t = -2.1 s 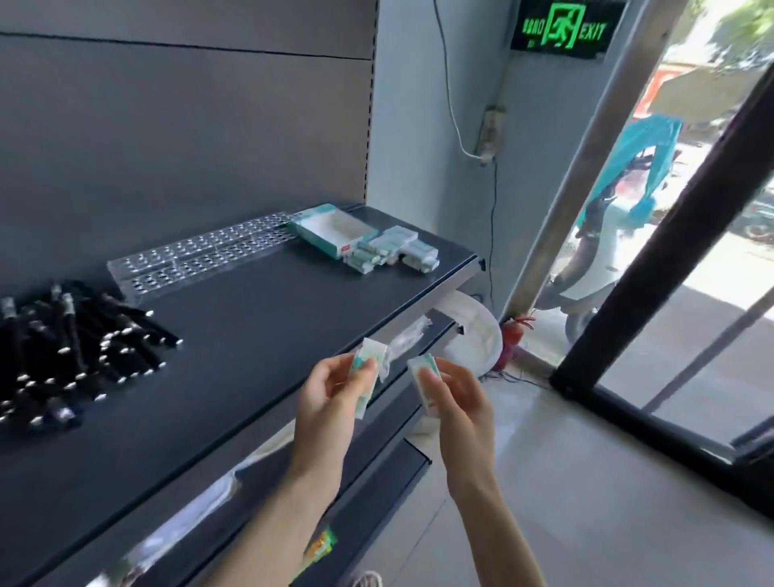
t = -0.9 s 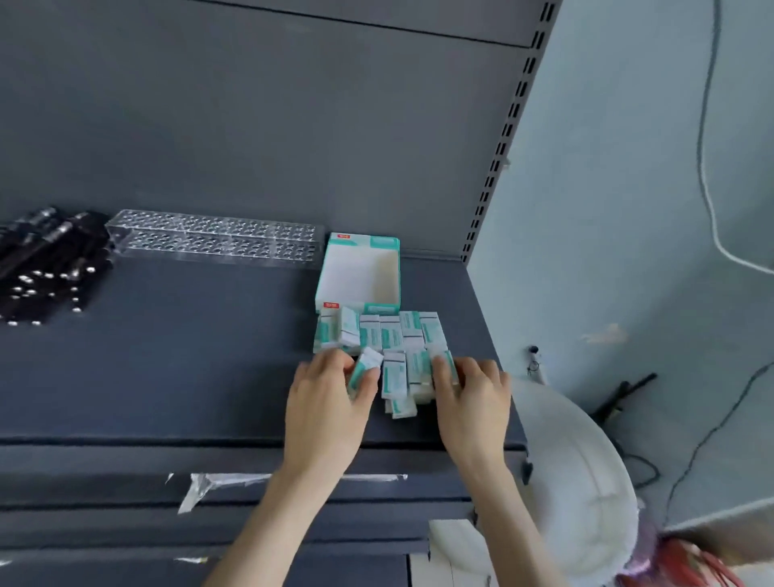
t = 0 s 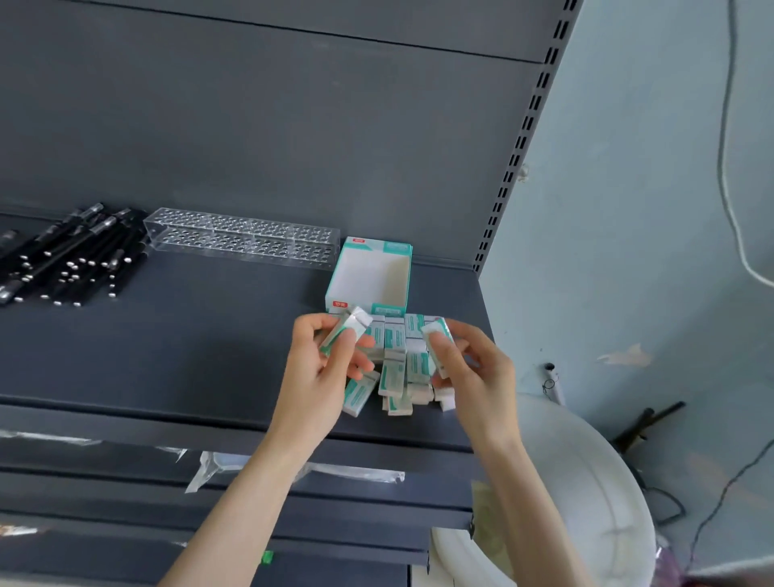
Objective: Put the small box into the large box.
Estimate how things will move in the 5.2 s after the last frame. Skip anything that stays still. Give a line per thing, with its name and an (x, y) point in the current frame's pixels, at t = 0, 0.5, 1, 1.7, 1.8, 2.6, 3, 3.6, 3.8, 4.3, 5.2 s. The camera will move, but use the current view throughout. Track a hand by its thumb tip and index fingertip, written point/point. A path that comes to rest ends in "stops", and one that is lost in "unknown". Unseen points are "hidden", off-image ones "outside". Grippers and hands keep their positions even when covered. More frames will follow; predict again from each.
small white and teal eraser box: (438, 343) (368, 260) (365, 239) (365, 245) (361, 247) (363, 266) stops
small white and teal eraser box: (346, 330) (317, 244) (319, 228) (324, 226) (322, 230) (322, 255) (330, 247) (354, 245) (359, 248) (394, 264) (398, 265)
left hand: (349, 329)/(349, 326) (346, 250)/(332, 262) (341, 228)/(342, 232) (350, 235)/(341, 242) (348, 240)/(343, 243) (327, 253)/(329, 265) (333, 247)/(337, 248) (342, 242)/(344, 233) (352, 251)/(348, 241) (352, 295)/(341, 254) (352, 292)/(342, 256)
right hand: (434, 333)/(429, 324) (369, 264)/(367, 254) (368, 237)/(368, 225) (355, 254)/(357, 233) (360, 259)/(362, 235) (375, 269)/(366, 266) (371, 259)/(363, 255) (367, 253)/(364, 243) (363, 267)/(363, 245) (400, 263)/(398, 257) (395, 263)/(394, 257)

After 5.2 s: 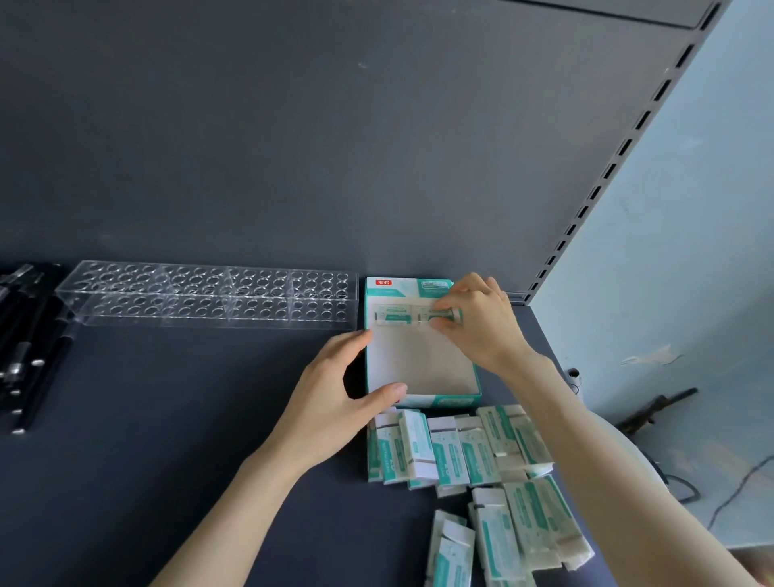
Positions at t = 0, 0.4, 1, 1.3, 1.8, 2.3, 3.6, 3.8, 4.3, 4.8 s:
small white and teal eraser box: (417, 445) (417, 445) (415, 450) (439, 406) (422, 363) (401, 346) (393, 329) stops
small white and teal eraser box: (391, 450) (391, 450) (382, 449) (357, 425) (350, 365) (338, 345) (341, 358) (342, 359) (336, 357) (391, 353)
left hand: (401, 383)/(372, 319) (392, 439)/(377, 413) (383, 457)/(364, 436) (355, 406)/(377, 404) (392, 366)/(382, 370) (373, 342)/(370, 354) (369, 361)/(365, 356) (370, 361)/(366, 357) (338, 335)/(361, 335) (385, 352)/(374, 349)
right hand: (436, 312)/(430, 301) (408, 451)/(409, 395) (401, 486)/(398, 419) (400, 425)/(426, 380) (427, 359)/(404, 353) (413, 363)/(410, 333) (405, 338)/(403, 326) (398, 340)/(397, 329) (406, 329)/(398, 312) (391, 374)/(398, 343)

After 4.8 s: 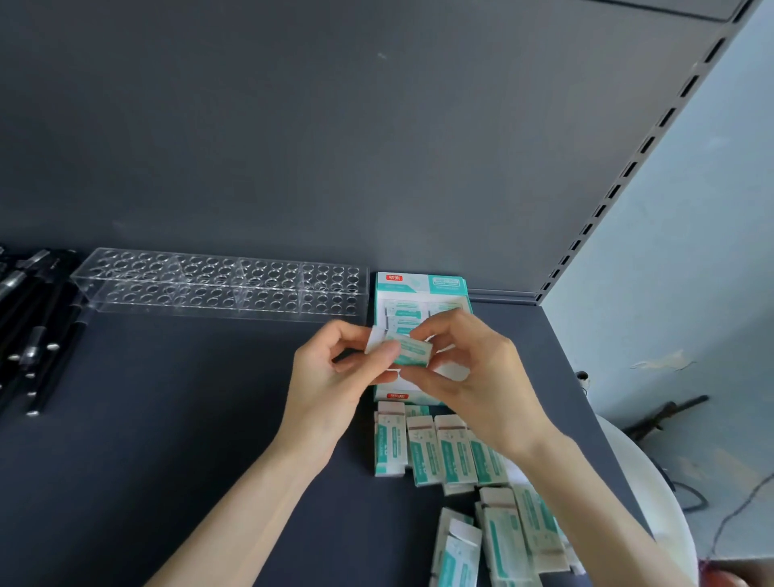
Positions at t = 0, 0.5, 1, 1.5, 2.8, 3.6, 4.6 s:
small white and teal eraser box: (402, 349) (451, 337) (451, 331) stops
small white and teal eraser box: hidden hidden hidden (567, 524) (588, 515) (447, 375) (409, 336)
small white and teal eraser box: (460, 557) (460, 557) (460, 557) (460, 557) (429, 544) (378, 385) (353, 363)
left hand: (396, 347)/(384, 344) (405, 373)/(377, 316) (404, 372)/(379, 317) (406, 366)/(395, 338) (465, 538)/(442, 538) (427, 394)/(428, 397) (377, 364)/(382, 354)
right hand: (401, 369)/(410, 339) (457, 336)/(453, 314) (450, 326)/(438, 326) (494, 348)/(484, 348) (589, 512)/(590, 505) (461, 366)/(462, 365) (412, 345)/(414, 323)

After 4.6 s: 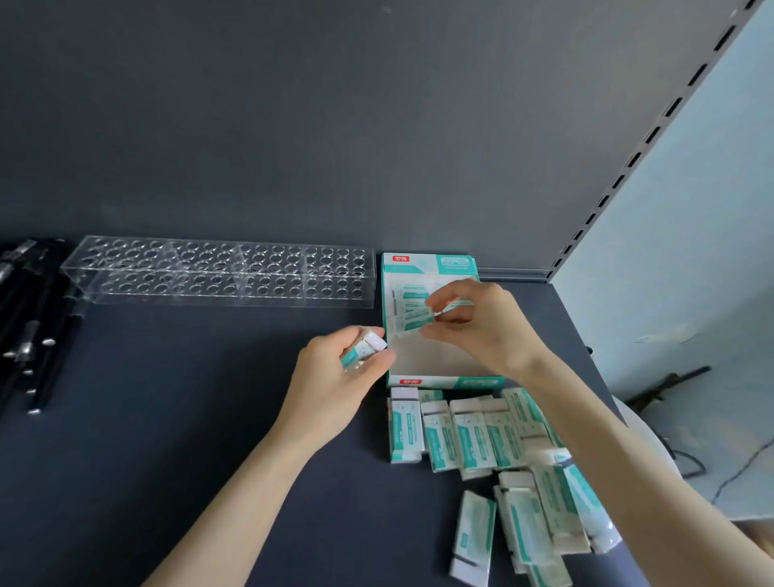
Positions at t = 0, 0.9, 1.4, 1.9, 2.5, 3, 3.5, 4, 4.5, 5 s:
small white and teal eraser box: (363, 349) (391, 331) (447, 329) (466, 326) stops
small white and teal eraser box: hidden (473, 436) (473, 436) (473, 436) (473, 436) (473, 436) (470, 388) (441, 351) (426, 340) (417, 348)
small white and teal eraser box: (406, 425) (406, 425) (406, 425) (406, 425) (406, 425) (406, 425) (390, 418) (388, 339) (355, 337) (368, 341)
left hand: (388, 349)/(393, 339) (398, 312)/(398, 305) (443, 328)/(428, 308) (431, 372)/(396, 303) (425, 369)/(389, 310) (423, 420)/(397, 390) (402, 422)/(390, 397) (433, 338)/(437, 348) (367, 323)/(379, 336) (373, 320)/(390, 319)
right hand: (422, 328)/(425, 306) (432, 343)/(430, 325) (457, 349)/(457, 318) (470, 327)/(463, 312) (464, 344)/(458, 329) (454, 471)/(449, 396) (448, 423)/(462, 360) (450, 356)/(437, 332) (429, 346)/(429, 324) (420, 347)/(420, 328)

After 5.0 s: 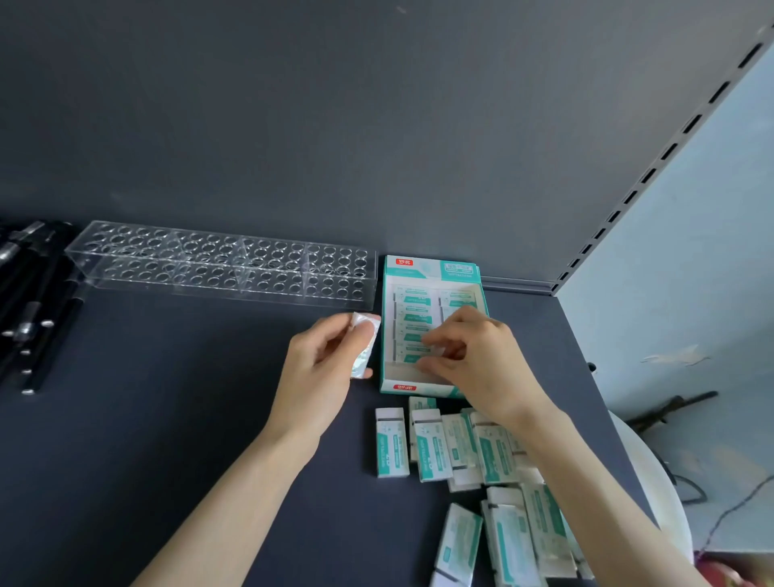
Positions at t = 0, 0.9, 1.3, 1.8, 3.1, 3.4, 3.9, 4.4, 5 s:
small white and teal eraser box: (363, 344) (471, 344) (463, 350) (469, 357) (462, 355) stops
small white and teal eraser box: hidden (554, 448) (554, 448) hidden (565, 448) (582, 456) (489, 397) (439, 358) (417, 372)
small white and teal eraser box: (432, 447) (432, 447) (432, 447) (432, 447) (430, 445) (448, 439) (399, 370) (368, 347) (352, 350)
left hand: (370, 322)/(387, 322) (419, 372)/(394, 311) (422, 377)/(393, 311) (419, 376)/(393, 310) (442, 451)/(436, 411) (460, 434)/(468, 420) (461, 368)/(445, 366) (410, 362)/(397, 342) (352, 327)/(372, 332)
right hand: (417, 353)/(418, 333) (481, 360)/(477, 326) (477, 353)/(472, 333) (473, 349)/(461, 343) (530, 433)/(532, 402) (545, 433)/(562, 412) (454, 397)/(461, 378) (447, 373)/(455, 351) (416, 373)/(408, 383)

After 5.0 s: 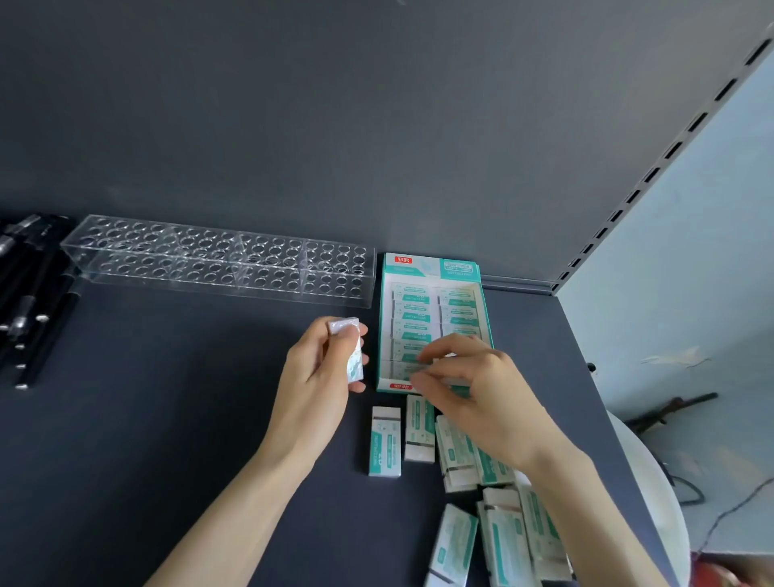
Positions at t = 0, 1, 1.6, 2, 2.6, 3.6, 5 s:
small white and teal eraser box: (348, 349) (475, 372) (474, 378) (466, 369) hidden hidden hidden
small white and teal eraser box: hidden (572, 527) (572, 527) (572, 527) (572, 527) (577, 479) (415, 291)
small white and teal eraser box: hidden (503, 533) (503, 533) (503, 533) (503, 533) (481, 511) (367, 318)
left hand: (349, 325)/(369, 331) (423, 383)/(393, 315) (423, 375)/(389, 310) (417, 390)/(401, 358) (533, 548)/(478, 521) (536, 515)/(529, 498) (372, 310)/(379, 312)
right hand: (413, 373)/(405, 382) (490, 380)/(485, 366) (473, 377)/(459, 387) (525, 402)/(514, 395) (574, 543)/(578, 500) (559, 477)/(575, 446) (430, 293)/(421, 284)

